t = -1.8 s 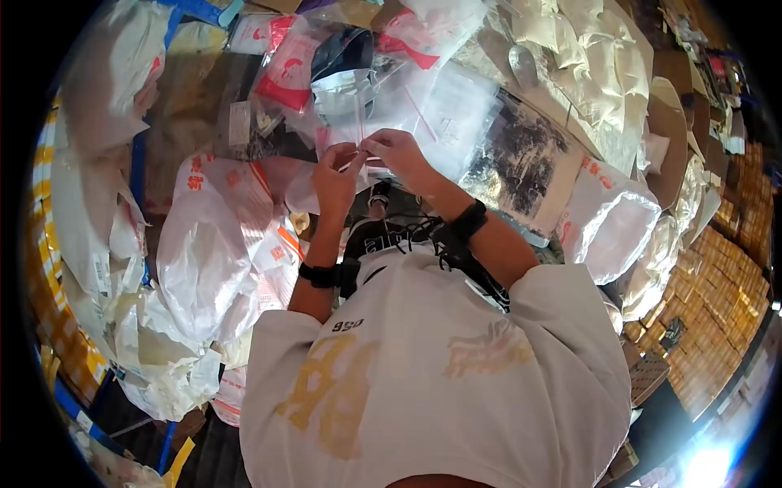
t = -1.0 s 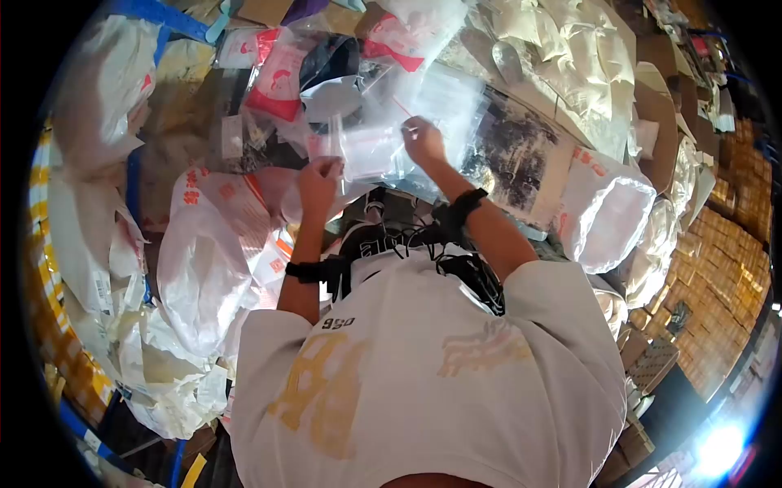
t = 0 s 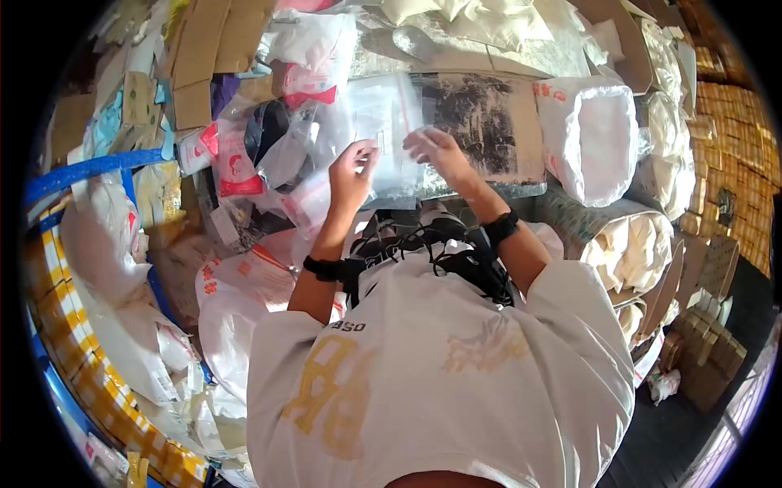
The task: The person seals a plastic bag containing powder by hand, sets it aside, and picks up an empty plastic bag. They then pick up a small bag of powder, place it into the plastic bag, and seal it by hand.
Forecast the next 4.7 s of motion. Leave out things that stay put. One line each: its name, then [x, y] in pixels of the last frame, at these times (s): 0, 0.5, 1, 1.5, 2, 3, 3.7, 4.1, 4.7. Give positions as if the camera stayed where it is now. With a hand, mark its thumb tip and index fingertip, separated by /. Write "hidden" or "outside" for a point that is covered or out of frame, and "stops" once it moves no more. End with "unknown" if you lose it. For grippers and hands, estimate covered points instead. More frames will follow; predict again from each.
clear zip bag with red seal line: [381, 116] [402, 128] [390, 131] [393, 140] [399, 143] [404, 149] [397, 144] [396, 142] [386, 147]
left hand: [379, 154]/[371, 143] [391, 158]/[390, 151] [390, 174]/[388, 156] [392, 179]/[390, 165] [396, 179]/[395, 168] [401, 185]/[398, 175] [390, 178]/[392, 170] [388, 177]/[391, 172] [352, 167]/[357, 163]
right hand: [417, 136]/[408, 142] [397, 158]/[403, 152] [393, 163]/[391, 165] [398, 166]/[394, 168] [404, 168]/[401, 172] [405, 171]/[403, 175] [399, 166]/[397, 170] [397, 166]/[395, 170] [404, 153]/[408, 163]

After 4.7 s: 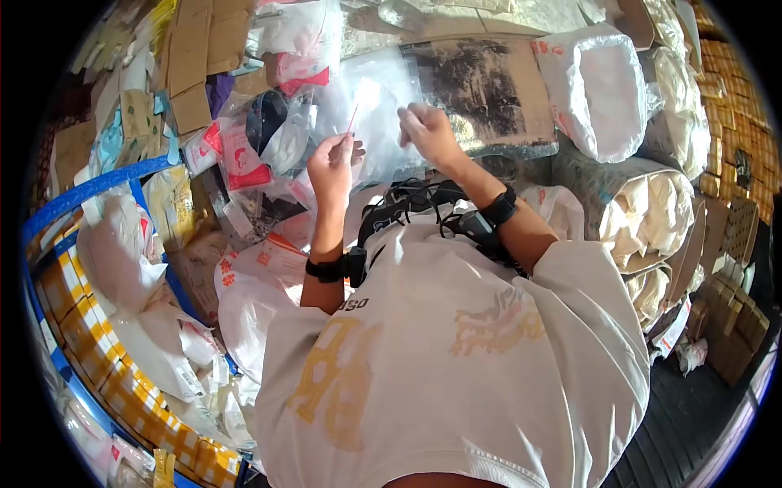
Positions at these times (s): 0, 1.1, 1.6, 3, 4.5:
clear zip bag with red seal line: [376, 112] [379, 113] [379, 99] [432, 63] [439, 71]
left hand: [348, 138]/[353, 135] [391, 157]/[375, 125] [388, 150]/[373, 114] [410, 97]/[410, 73] [413, 113]/[410, 103]
right hand: [398, 118]/[405, 128] [376, 119]/[382, 136] [381, 124]/[385, 141] [417, 93]/[410, 104] [431, 95]/[417, 118]

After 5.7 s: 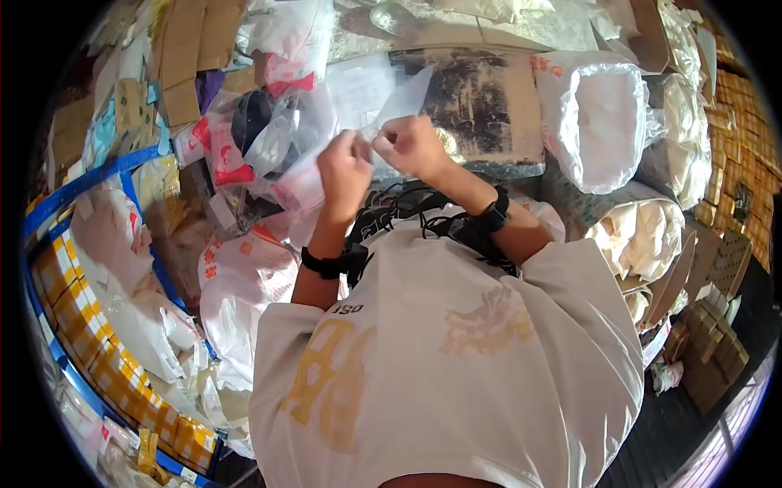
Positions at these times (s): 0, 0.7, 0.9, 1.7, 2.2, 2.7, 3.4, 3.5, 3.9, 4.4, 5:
clear zip bag with red seal line: [401, 104] [346, 165] [347, 166] [327, 163] [334, 147] [324, 120] [330, 114] [337, 110] [338, 108] [336, 118] [348, 117]
bag of cream powder: hidden hidden hidden outside outside outside outside [464, 31] [377, 130] [379, 139] [368, 155]
left hand: [359, 137]/[353, 148] [332, 151]/[322, 157] [314, 153]/[308, 164] [302, 154]/[295, 169] [319, 158]/[317, 172] [318, 135]/[317, 143] [312, 110]/[312, 118] [319, 100]/[319, 108] [330, 118]/[330, 123] [368, 122]/[371, 122] [353, 128]/[355, 125]
right hand: [382, 140]/[390, 144] [358, 155]/[376, 158] [380, 154]/[393, 155] outside outside outside outside [488, 3]/outside [381, 118]/[376, 115] [360, 117]/[360, 114] [353, 108]/[367, 102]

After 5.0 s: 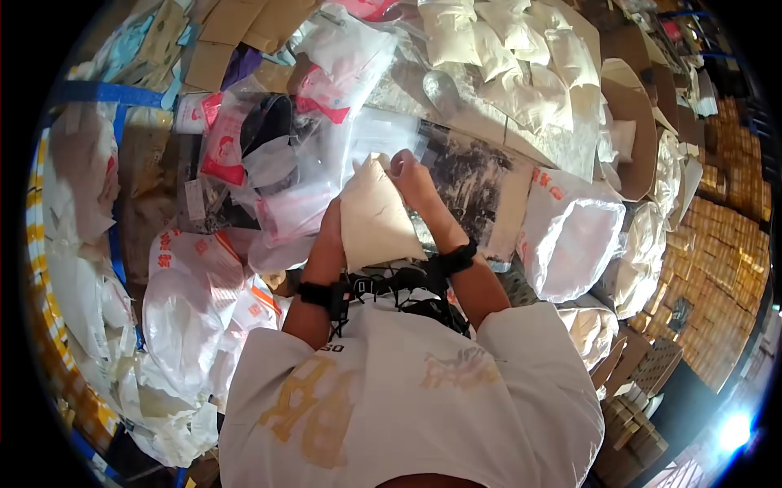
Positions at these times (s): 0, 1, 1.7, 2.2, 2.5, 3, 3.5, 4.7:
clear zip bag with red seal line: [370, 173] [377, 194] [383, 208] [386, 213] [385, 206] [386, 205] [383, 203] [373, 218]
bag of cream powder: [376, 220] [379, 235] [387, 245] [384, 245] [385, 234] [385, 231] [383, 228] [372, 236]
left hand: [369, 185]/[370, 182] [372, 205]/[383, 206] [376, 217]/[380, 211] [378, 222]/[378, 213] [380, 212]/[381, 202] [382, 190]/[397, 198] [365, 196]/[374, 199] [354, 210]/[356, 215]
right hand: [382, 170]/[395, 169] [390, 180]/[385, 186] [396, 191]/[391, 192] [407, 208]/[400, 208] [401, 183]/[403, 186] [399, 197]/[404, 197] [397, 198]/[393, 195] [394, 211]/[385, 209]

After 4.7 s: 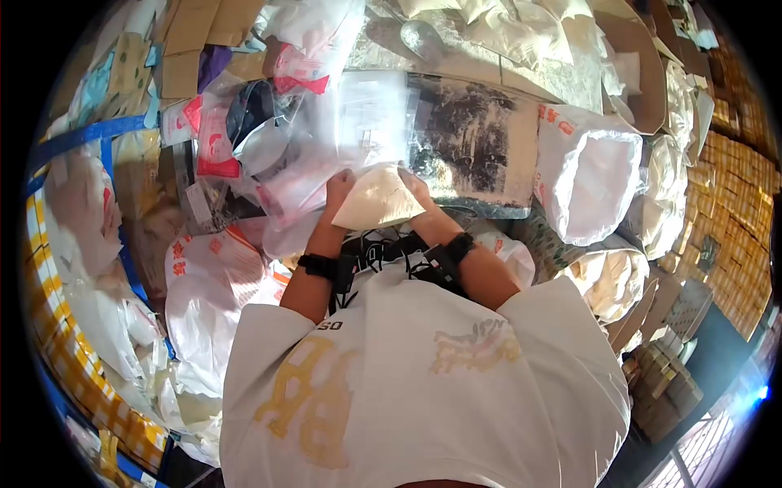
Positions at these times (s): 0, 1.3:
bag of cream powder: [378, 199] [357, 178]
left hand: [355, 176]/[358, 181] [358, 172]/[360, 163]
right hand: [395, 169]/[386, 169] [380, 173]/[371, 173]

